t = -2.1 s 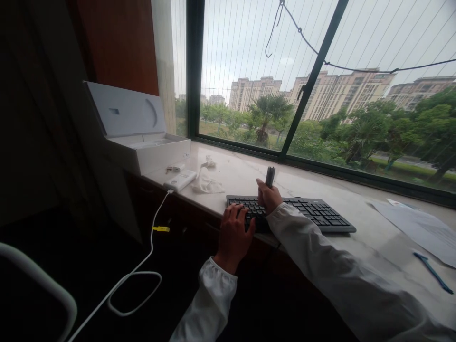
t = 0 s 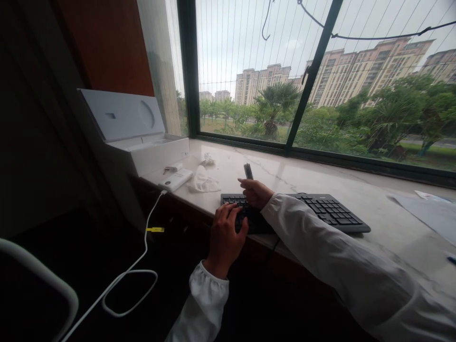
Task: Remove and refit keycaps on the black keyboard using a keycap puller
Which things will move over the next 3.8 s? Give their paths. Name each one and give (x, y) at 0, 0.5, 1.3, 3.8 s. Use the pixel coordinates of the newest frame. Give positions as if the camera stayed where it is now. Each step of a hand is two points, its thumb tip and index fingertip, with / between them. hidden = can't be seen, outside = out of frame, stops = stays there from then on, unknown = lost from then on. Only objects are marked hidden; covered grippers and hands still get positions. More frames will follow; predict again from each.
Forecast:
dark stick-shaped keycap puller: (250, 178) (271, 170) (290, 180) (272, 187)
left hand: (245, 218)/(245, 208) (245, 218)/(246, 209) (277, 245)/(268, 227) (284, 246)/(270, 221)
right hand: (236, 180)/(250, 188) (257, 165)/(268, 180) (275, 174)/(286, 193) (257, 185)/(264, 200)

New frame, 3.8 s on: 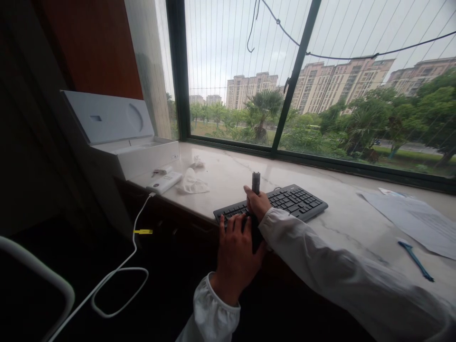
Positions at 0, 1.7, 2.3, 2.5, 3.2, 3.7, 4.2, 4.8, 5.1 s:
dark stick-shaped keycap puller: (256, 187) hidden (266, 186) (267, 187) (268, 187) (270, 188) (277, 182) (288, 175) (285, 192)
left hand: (265, 240)/(253, 218) (265, 240)/(260, 222) (264, 240)/(260, 223) (264, 240)/(260, 223) (266, 241)/(257, 225) (264, 241)/(256, 227) (266, 241)/(256, 226) (260, 231)/(256, 220) (258, 221)/(256, 217)

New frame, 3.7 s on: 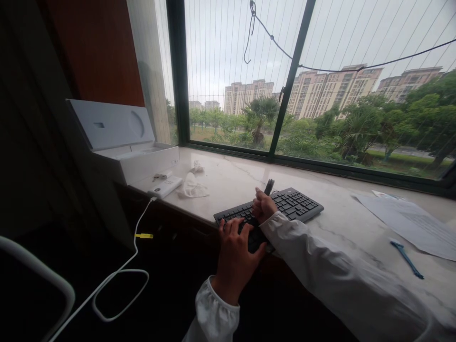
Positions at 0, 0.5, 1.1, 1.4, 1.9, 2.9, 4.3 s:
dark stick-shaped keycap puller: (267, 191) (274, 186) (284, 179) (282, 195) (284, 191) (297, 191) (298, 193)
left hand: (263, 243)/(254, 229) (264, 242)/(255, 228) (259, 233)/(254, 222) (257, 223)/(254, 220) (256, 220)/(255, 219) (252, 225)/(255, 217) (257, 221)/(254, 218)

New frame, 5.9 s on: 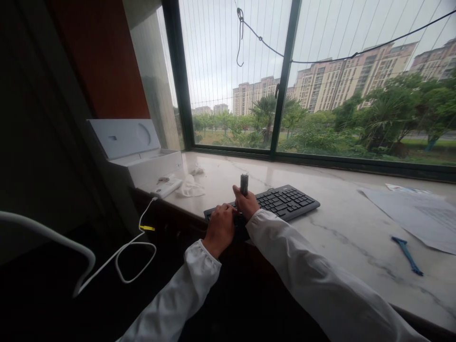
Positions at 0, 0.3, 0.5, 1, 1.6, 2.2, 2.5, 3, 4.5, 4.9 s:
dark stick-shaped keycap puller: (244, 188) (249, 187) (252, 187) (251, 188) (247, 187) (250, 188) (252, 188) (255, 188) (248, 191) (261, 187)
left hand: (233, 214)/(238, 216) (240, 218)/(238, 214) (241, 218)/(238, 215) (242, 218)/(239, 214) (241, 214)/(238, 216) (234, 214)/(238, 215) (234, 216)/(238, 214) (236, 214)/(238, 219) (240, 217)/(239, 217) (236, 215)/(238, 216)

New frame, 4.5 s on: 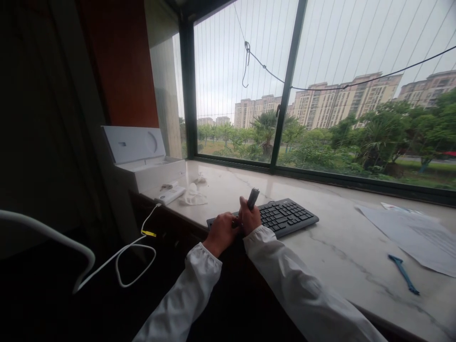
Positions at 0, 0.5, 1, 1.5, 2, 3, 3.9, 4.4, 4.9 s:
dark stick-shaped keycap puller: (252, 201) (264, 199) (242, 197) (246, 198) (254, 199) (246, 201) (239, 209) (248, 205) (271, 193)
left hand: (242, 227)/(242, 227) (239, 225)/(241, 226) (237, 223)/(240, 227) (237, 223)/(240, 225) (237, 223)/(239, 226) (240, 227)/(239, 228) (236, 226)/(237, 225) (243, 228)/(240, 228) (241, 221)/(237, 219)
right hand: (239, 196)/(241, 213) (251, 193)/(254, 208) (231, 199)/(238, 209) (235, 197)/(243, 209) (242, 193)/(250, 207) (234, 201)/(240, 213) (228, 211)/(237, 220) (235, 202)/(243, 214) (255, 192)/(265, 205)

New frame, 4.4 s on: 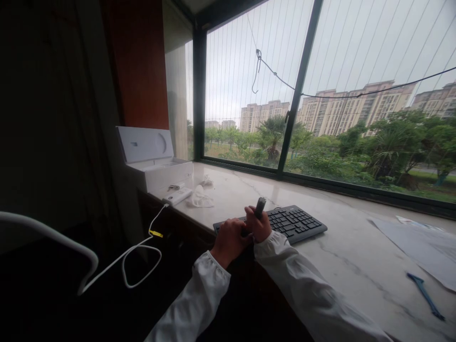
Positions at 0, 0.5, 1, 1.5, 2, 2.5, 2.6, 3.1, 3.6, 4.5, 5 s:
dark stick-shaped keycap puller: (259, 211) (283, 200) (276, 245) (269, 245) (267, 237) (263, 216) (259, 215) (248, 216) (249, 213) (245, 219) (237, 221)
small black keycap: hidden (237, 228) (247, 228) (253, 232) (252, 230) hidden hidden hidden hidden hidden hidden
left hand: (252, 234)/(249, 233) (250, 227)/(247, 224) (249, 230)/(246, 224) (252, 233)/(256, 228) (255, 247)/(247, 227) (228, 248)/(234, 235) (226, 244)/(231, 232) (228, 246)/(232, 231) (234, 239)/(235, 228) (234, 240)/(236, 231) (234, 241)/(237, 233)
right hand: (245, 207)/(252, 220) (267, 198)/(276, 211) (265, 235)/(270, 237) (258, 238)/(252, 229) (263, 232)/(255, 227) (255, 226)/(257, 224) (251, 225)/(251, 223) (245, 225)/(243, 222) stops

